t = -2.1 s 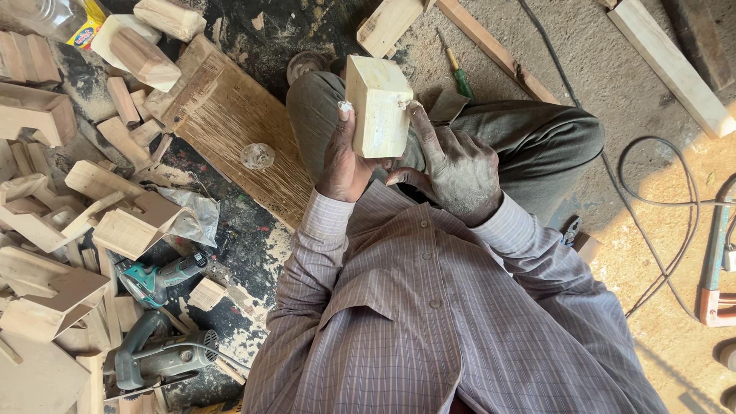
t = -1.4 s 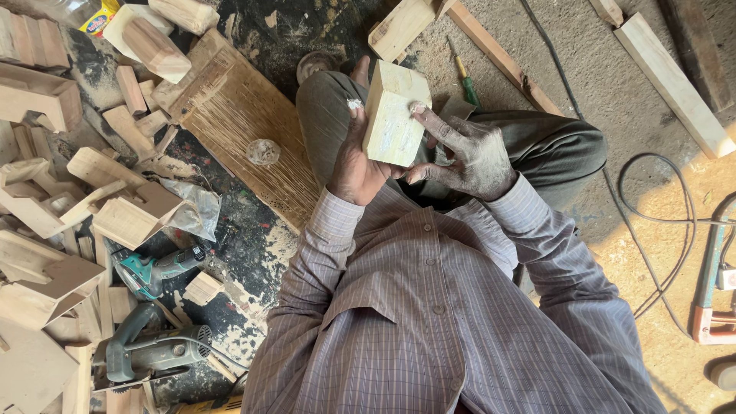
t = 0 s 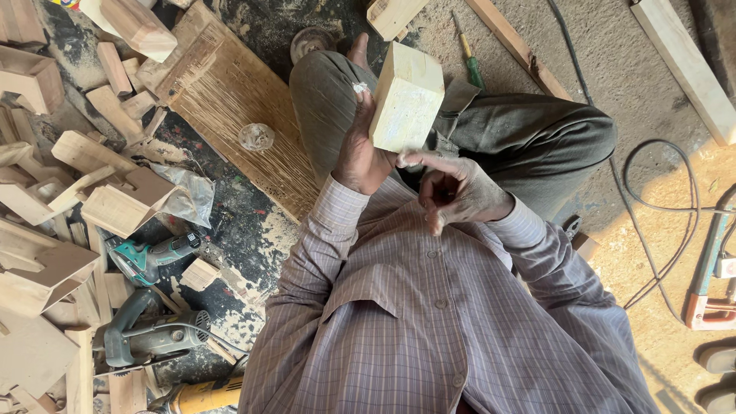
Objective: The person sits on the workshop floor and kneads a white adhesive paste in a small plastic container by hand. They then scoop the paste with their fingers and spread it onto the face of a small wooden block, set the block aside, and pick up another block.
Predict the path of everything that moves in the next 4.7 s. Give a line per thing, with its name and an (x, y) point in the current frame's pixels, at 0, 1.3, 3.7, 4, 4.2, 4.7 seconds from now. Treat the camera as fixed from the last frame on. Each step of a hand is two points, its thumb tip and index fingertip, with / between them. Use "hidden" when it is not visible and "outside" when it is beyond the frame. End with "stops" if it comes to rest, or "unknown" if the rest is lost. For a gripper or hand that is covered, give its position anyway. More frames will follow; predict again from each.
pale faceted wooden block: (406, 99) outside (413, 5) outside outside outside
wooden stand with box-shaped top: (398, 12) (398, 12) hidden outside outside outside
left hand: (355, 94)/(404, 90) outside outside/(381, 4) (395, 2)/(371, 10) (418, 35)/(376, 32) (416, 19)/(376, 29)
right hand: (430, 225)/(404, 154) (486, 99)/(523, 64) unknown

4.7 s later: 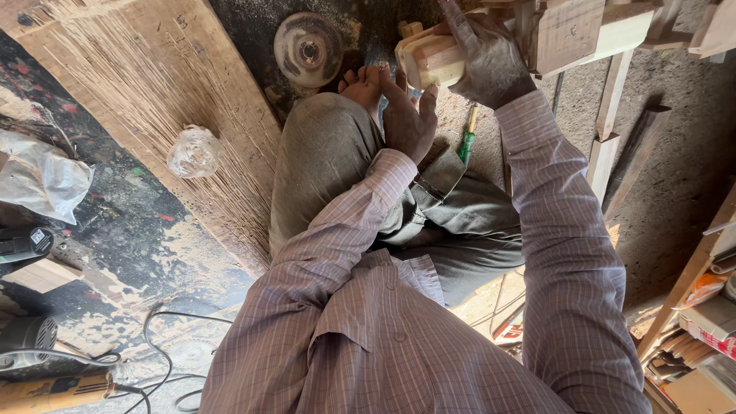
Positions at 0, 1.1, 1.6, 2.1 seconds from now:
left hand: (432, 88)/(383, 63) (417, 124)/(376, 75) (400, 122)/(360, 74) (415, 117)/(370, 70)

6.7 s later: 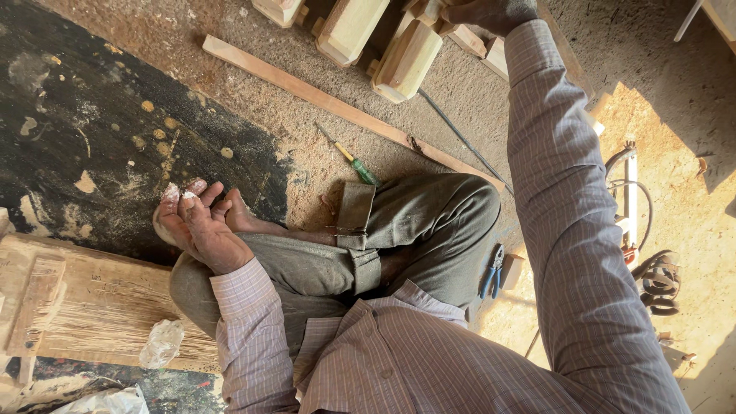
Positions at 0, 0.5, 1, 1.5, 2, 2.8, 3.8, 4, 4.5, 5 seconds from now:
left hand: (190, 202)/(173, 193) (192, 202)/(170, 191) (193, 197)/(173, 187) (189, 199)/(182, 179) (223, 312)/(191, 283) outside/(68, 413) outside outside outside outside

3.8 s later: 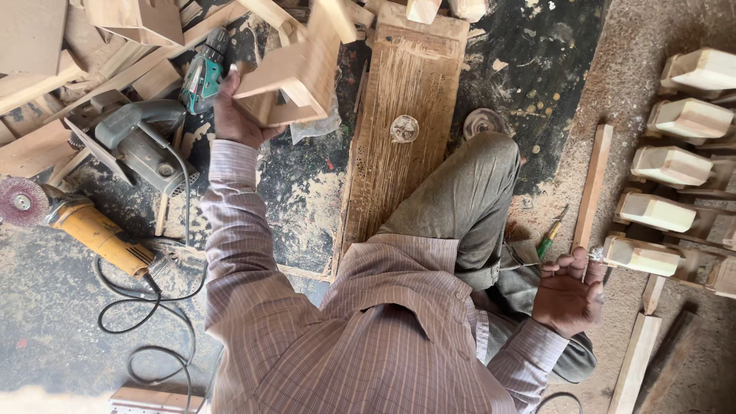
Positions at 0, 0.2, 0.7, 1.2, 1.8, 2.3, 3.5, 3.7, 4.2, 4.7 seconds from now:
wooden stand with box-shaped top: (294, 71) (306, 94) (318, 94) (522, 156) (571, 198) (586, 186) (599, 184) stops
left hand: (237, 74)/(252, 75) (264, 88)/(278, 97) (293, 101)/(234, 79) (468, 180)/(553, 126) (612, 166)/(671, 120) (556, 230)/(553, 172) (585, 197)/(594, 144) (613, 184)/(612, 157) (607, 255)/(618, 204) (604, 289)/(628, 199)
right hand: (600, 288)/(595, 267) (598, 290)/(594, 269) (592, 294)/(590, 267) (571, 248)/(648, 234) (577, 215)/(627, 228) (577, 204)/(607, 223) (558, 257)/(572, 264) (566, 258)/(588, 263) (594, 257)/(668, 285) (613, 289)/(681, 309)

